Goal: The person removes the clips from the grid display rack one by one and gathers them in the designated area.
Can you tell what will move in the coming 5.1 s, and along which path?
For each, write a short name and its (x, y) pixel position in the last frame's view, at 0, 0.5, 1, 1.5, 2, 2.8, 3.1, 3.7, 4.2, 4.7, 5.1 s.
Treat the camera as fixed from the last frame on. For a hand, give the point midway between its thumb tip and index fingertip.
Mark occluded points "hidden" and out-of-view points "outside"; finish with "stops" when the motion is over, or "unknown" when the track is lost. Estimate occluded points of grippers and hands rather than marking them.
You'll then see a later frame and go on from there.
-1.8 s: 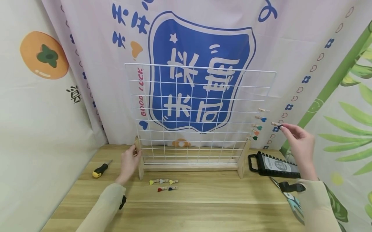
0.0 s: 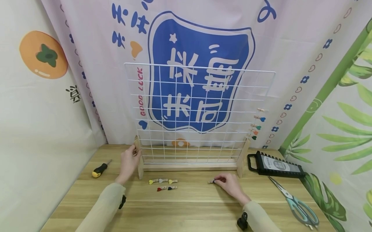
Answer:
wooden clip with white heart: (262, 110) (262, 110) (262, 110) (262, 110) (262, 110) (268, 110) (269, 119) (246, 153) (227, 177) (224, 182) (223, 182)
right hand: (209, 180) (211, 178) (230, 153) (264, 116) (262, 111) (268, 111) (268, 121) (246, 153) (225, 176) (221, 180) (221, 181)

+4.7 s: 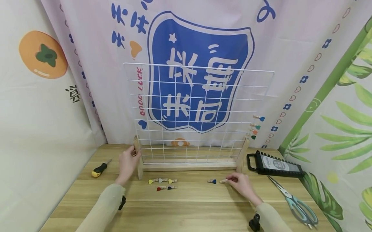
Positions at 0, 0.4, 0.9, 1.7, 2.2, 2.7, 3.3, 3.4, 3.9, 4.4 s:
wooden clip with light blue heart: (259, 118) (259, 118) (259, 118) (259, 118) (259, 118) (264, 124) (243, 160) (239, 167) (236, 182) (234, 184)
right hand: (221, 179) (220, 181) (231, 165) (258, 119) (259, 119) (263, 125) (241, 161) (238, 166) (233, 180) (232, 184)

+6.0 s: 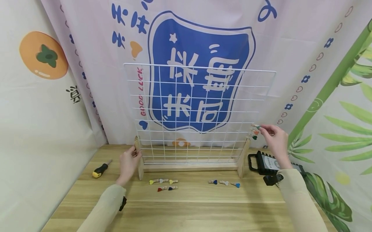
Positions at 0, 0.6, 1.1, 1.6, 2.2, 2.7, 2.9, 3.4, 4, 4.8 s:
wooden clip with teal heart: (257, 126) (257, 126) (259, 136) (230, 169) (214, 190) stops
right hand: (255, 127) (257, 127) (258, 137) (229, 170) (212, 188) (212, 188) (217, 179) (252, 137) (252, 133) (253, 133)

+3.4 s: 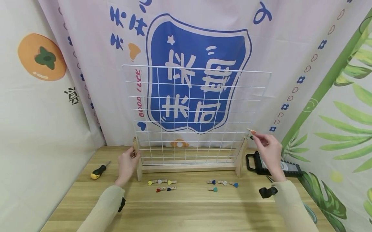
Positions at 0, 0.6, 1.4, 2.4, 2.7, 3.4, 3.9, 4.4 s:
wooden clip with orange heart: (252, 131) (251, 131) (251, 132) (235, 164) (229, 182) (223, 189) stops
right hand: (249, 137) (249, 133) (250, 133) (233, 164) (223, 181) (220, 189) (236, 163) (248, 138)

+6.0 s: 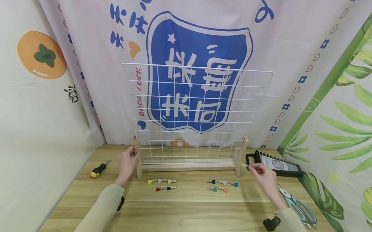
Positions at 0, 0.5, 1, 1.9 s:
wooden clip with dark green heart: (245, 166) (236, 187) (234, 191) (234, 191)
right hand: (244, 167) (234, 186) (232, 190) (232, 190)

